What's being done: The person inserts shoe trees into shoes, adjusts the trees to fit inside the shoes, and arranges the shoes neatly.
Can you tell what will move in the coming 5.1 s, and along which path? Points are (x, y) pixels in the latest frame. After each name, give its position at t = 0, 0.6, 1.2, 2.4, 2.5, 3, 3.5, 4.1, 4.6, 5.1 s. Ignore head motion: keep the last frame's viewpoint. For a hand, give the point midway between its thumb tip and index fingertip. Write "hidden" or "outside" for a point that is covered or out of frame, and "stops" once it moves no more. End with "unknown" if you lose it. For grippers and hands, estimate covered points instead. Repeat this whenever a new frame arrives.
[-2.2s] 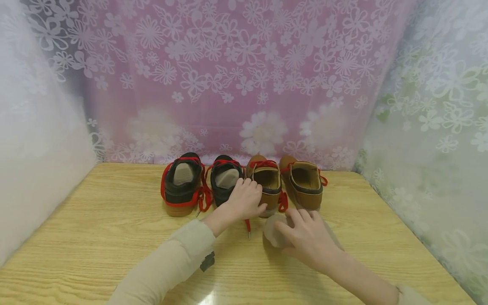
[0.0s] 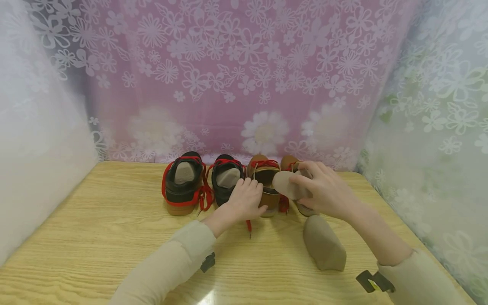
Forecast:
beige shoe tree: (291, 185) (289, 184) (283, 184) (276, 180) (276, 179) (273, 178) (271, 178) (269, 177) stops
right hand: (299, 190) (298, 189) (292, 189) (287, 181) (287, 180) (284, 180) (282, 179) (277, 179) (275, 177) (273, 178)

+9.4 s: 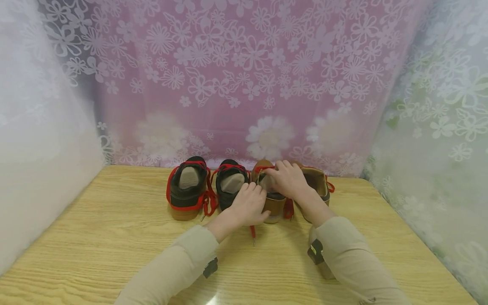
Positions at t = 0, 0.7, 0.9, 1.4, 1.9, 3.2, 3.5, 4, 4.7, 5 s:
right hand: (273, 178) (277, 176) (277, 176) (275, 176) (273, 178) (274, 177) (276, 177) (283, 184) (299, 199) (307, 208)

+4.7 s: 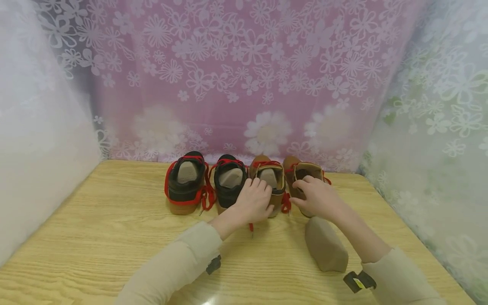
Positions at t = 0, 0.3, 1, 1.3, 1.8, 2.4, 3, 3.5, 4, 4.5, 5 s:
beige shoe tree: (326, 244) (326, 244) (326, 244) (325, 243) (324, 243) (323, 243) (325, 241) (328, 238) (335, 233) (346, 225) (355, 214)
left hand: (273, 199) (274, 199) (275, 199) (276, 198) (276, 198) (276, 198) (276, 199) (278, 199) (289, 201) (305, 204) (312, 202)
right hand: (297, 194) (305, 203) (318, 235) (326, 247) (328, 258) (329, 257) (333, 250) (342, 247) (351, 236) (362, 228) (370, 218)

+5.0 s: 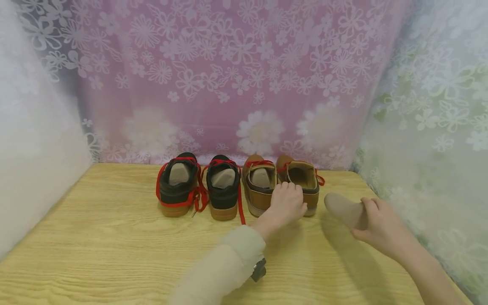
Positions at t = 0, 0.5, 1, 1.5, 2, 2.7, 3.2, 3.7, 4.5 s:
beige shoe tree: (345, 212) (343, 201) (343, 195) (333, 187) (324, 182) (317, 180) (311, 179) (307, 177) (303, 176)
right hand: (360, 215) (358, 203) (357, 198) (348, 189) (339, 183) (331, 180) (324, 176) (321, 174) (316, 173)

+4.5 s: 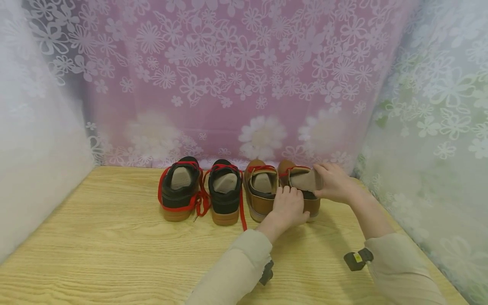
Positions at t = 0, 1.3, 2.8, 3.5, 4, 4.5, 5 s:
right hand: (318, 178) (310, 177) (308, 176) (305, 177) stops

